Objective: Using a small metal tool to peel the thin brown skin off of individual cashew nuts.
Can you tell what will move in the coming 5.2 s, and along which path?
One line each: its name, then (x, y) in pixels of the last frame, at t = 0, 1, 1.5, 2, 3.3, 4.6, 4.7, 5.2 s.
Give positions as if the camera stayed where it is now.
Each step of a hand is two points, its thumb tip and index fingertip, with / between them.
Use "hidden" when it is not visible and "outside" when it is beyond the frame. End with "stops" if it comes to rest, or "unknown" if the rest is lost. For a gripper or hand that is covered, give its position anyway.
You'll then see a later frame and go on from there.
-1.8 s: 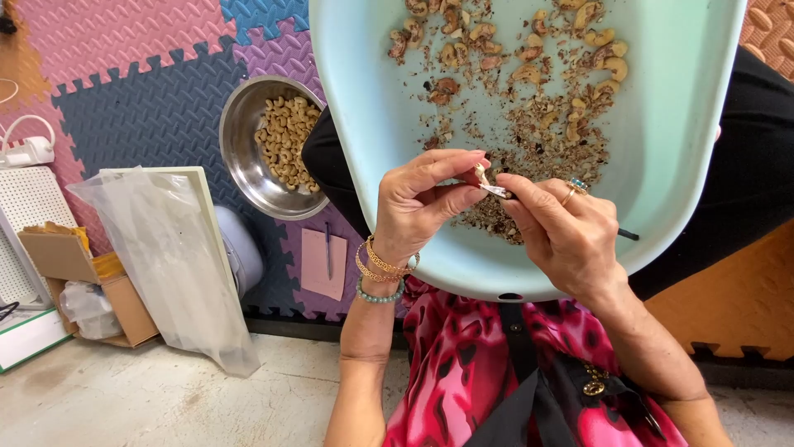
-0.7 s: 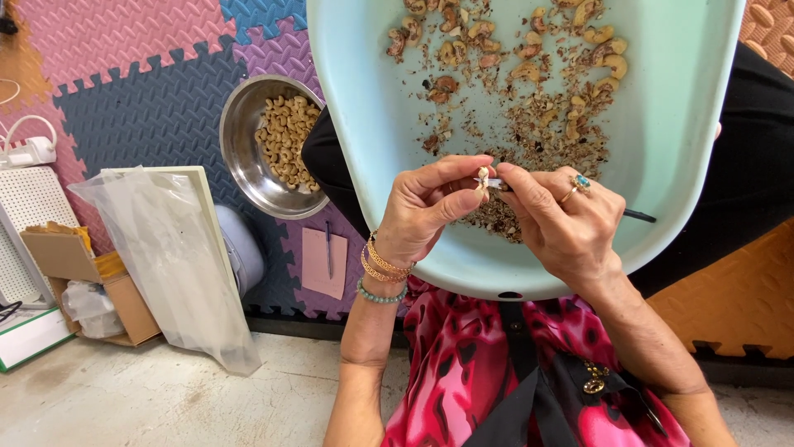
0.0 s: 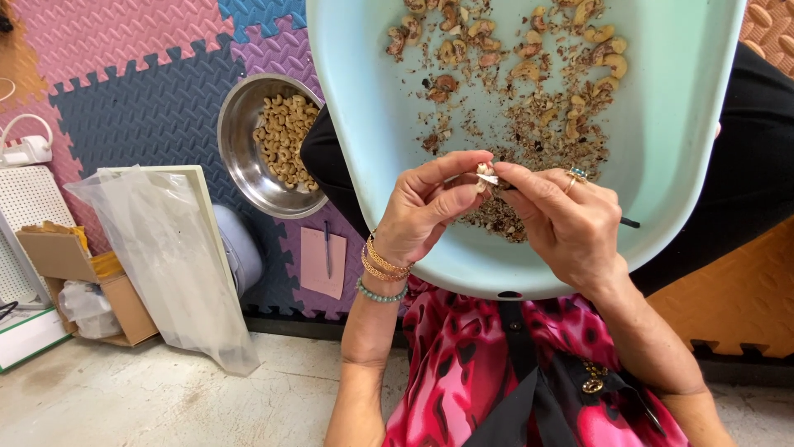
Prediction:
small metal peeling knife with black handle: (557, 200) (557, 205) (556, 201) (527, 196) (550, 208) (561, 208) stops
left hand: (472, 192)/(482, 158) (469, 176)/(466, 152) (479, 192)/(472, 156) (488, 192)/(480, 151) (480, 189)/(473, 148) (480, 186)/(473, 152) (479, 187)/(472, 153) (489, 193)/(483, 153)

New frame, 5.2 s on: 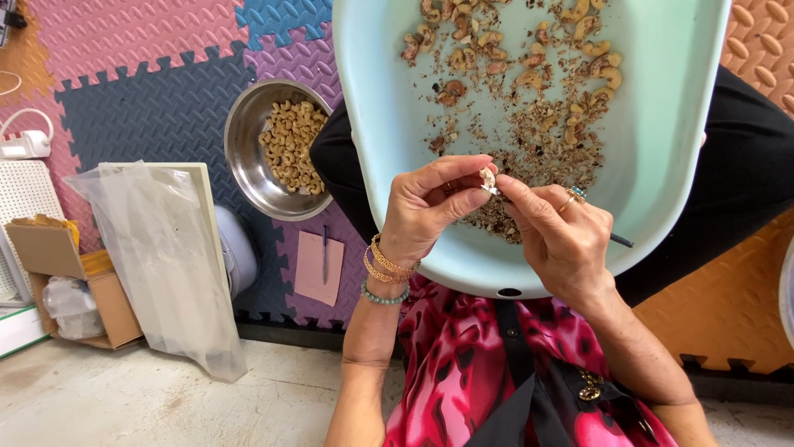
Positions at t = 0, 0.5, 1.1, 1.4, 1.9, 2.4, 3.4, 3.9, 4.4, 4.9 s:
small metal peeling knife with black handle: (555, 215) (569, 226) (571, 245) (573, 250) (561, 243) (549, 222) (564, 240) (557, 221) (564, 209) (593, 212)
small pale cashew piece: (488, 179) (499, 182) (505, 196) (503, 205) (505, 197) (505, 188) (507, 186) (508, 197) (521, 206) hidden
left hand: (486, 199)/(482, 161) (495, 206)/(492, 164) (498, 208)/(495, 179) (490, 203)/(490, 187) (492, 207)/(488, 190) (489, 201)/(483, 186) (494, 204)/(483, 198) (499, 207)/(495, 193) (488, 205)/(494, 199) (478, 172)/(493, 157)
right hand: (516, 198)/(501, 178) (527, 204)/(512, 183) (533, 222)/(520, 199) (528, 224)/(520, 205) (536, 225)/(524, 205) (547, 220)/(531, 192) (529, 211)/(521, 192) (521, 203)/(523, 193) (527, 217)/(526, 203) (558, 211)/(554, 193)

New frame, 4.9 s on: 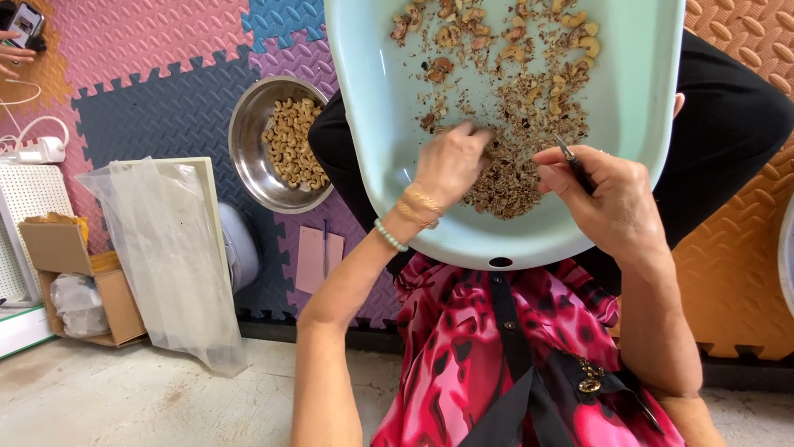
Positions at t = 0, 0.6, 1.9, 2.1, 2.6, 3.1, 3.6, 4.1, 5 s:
small metal peeling knife with black handle: (579, 174) (569, 179) (578, 212) (579, 212) (579, 214) (564, 193) (557, 185) (556, 187) (565, 199)
curved cashew with brown skin patches: hidden (521, 172) (503, 166) (506, 168) (506, 170) (512, 182) (519, 189) (513, 187) (521, 188)
left hand: (471, 153)/(485, 138) (517, 188)/(515, 166) (497, 177)/(486, 170) (495, 180)/(489, 172) (496, 179)/(487, 167) (499, 186)/(495, 169) (504, 204)/(508, 184) (509, 208)/(506, 183) (509, 194)/(513, 172)
right hand: (545, 175)/(541, 158) (534, 178)/(536, 158) (539, 194)/(530, 173) (542, 191)/(530, 175) (541, 194)/(529, 178) (548, 177)/(531, 162) (529, 192)/(526, 173) (529, 192)/(525, 183) (524, 195)/(535, 187)

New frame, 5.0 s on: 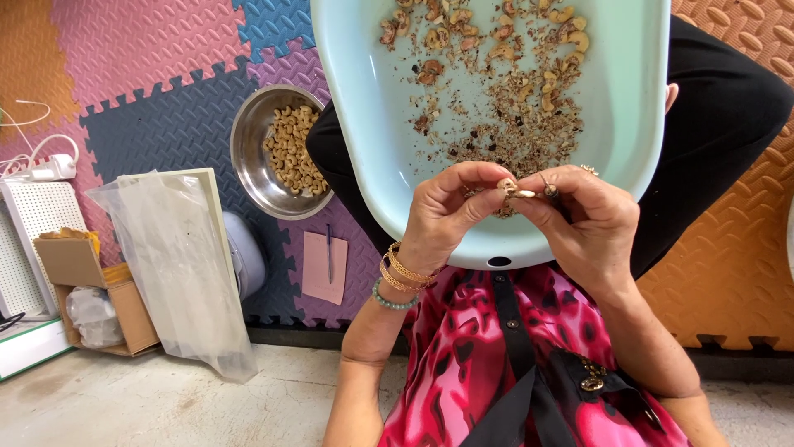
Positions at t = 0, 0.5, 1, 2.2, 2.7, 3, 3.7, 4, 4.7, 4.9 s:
small metal peeling knife with black handle: (556, 199) (570, 201) (558, 202) (539, 202) (538, 205) (546, 209) (558, 198) (559, 200) (547, 195) (555, 185)
curved cashew with brown skin patches: (511, 189) (497, 185) (508, 189) (483, 168) (486, 173) (475, 159) (495, 175) (484, 171) (494, 174) (503, 187)
left hand: (499, 196)/(502, 173) (479, 186)/(494, 162) (490, 210)/(502, 170) (481, 183)/(478, 161) (485, 189)/(479, 166) (467, 169)/(469, 154) (498, 195)/(487, 170) (481, 187)/(474, 165) (490, 184)/(487, 160) (497, 188)/(493, 173)
right hand: (515, 196)/(525, 188) (532, 203)/(532, 177) (520, 193)/(530, 179) (523, 191)/(508, 184) (518, 191)/(501, 189) (517, 194)/(513, 181) (518, 183)/(520, 183) (522, 184)/(525, 185) (507, 183)/(506, 175) (520, 180)/(514, 189)

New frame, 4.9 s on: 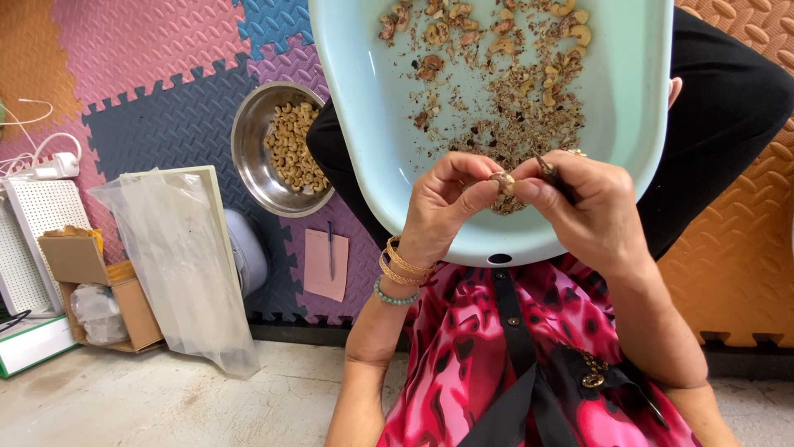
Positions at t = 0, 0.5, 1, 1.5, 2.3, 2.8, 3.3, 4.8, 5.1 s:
small metal peeling knife with black handle: (557, 181) (564, 180) (551, 198) (555, 209) (559, 209) (562, 208) (551, 203) (560, 185) (560, 183)
left hand: (497, 184)/(493, 170) (495, 200)/(497, 173) (486, 180)/(497, 155) (486, 185)/(489, 161) (492, 187)/(490, 163) (493, 186)/(492, 165) (493, 186)/(494, 165) (499, 197)/(502, 155) (495, 201)/(497, 158)
right hand: (521, 177)/(515, 186) (524, 183)/(522, 169) (529, 186)/(514, 164) (521, 193)/(510, 172) (518, 193)/(505, 174) (520, 192)/(507, 171) (524, 190)/(507, 173) (517, 175)/(524, 172) (551, 172)/(531, 155)

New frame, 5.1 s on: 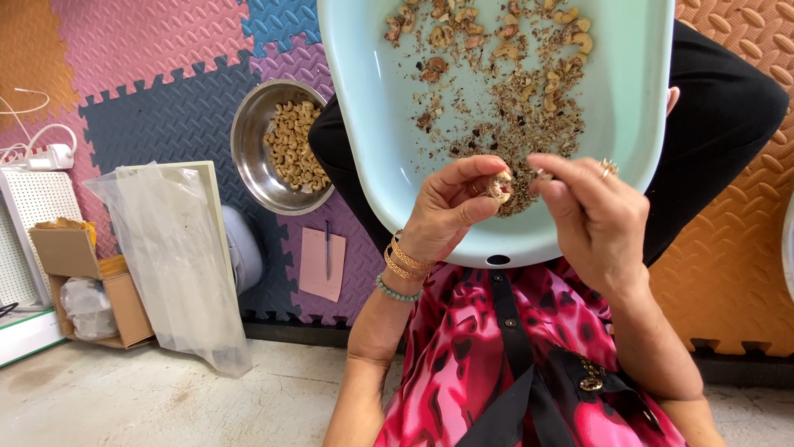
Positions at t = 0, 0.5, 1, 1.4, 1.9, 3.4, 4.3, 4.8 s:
small metal peeling knife with black handle: (558, 189) (576, 219) (577, 217) (579, 215) (557, 207) (581, 213) (586, 215) (587, 215)
curved cashew with brown skin patches: (500, 186) (493, 185) (507, 167) (509, 164) (505, 176) stops
left hand: (494, 205)/(497, 163) (490, 205)/(488, 166) (507, 208)/(497, 184) (499, 184)/(491, 147) (514, 202)/(507, 157) (492, 181)/(503, 162) stops
right hand: (550, 177)/(531, 161) (528, 199)/(519, 185) (529, 191)/(523, 175) (537, 188)/(528, 172) (538, 193)/(517, 189) (541, 189)/(532, 175) stops

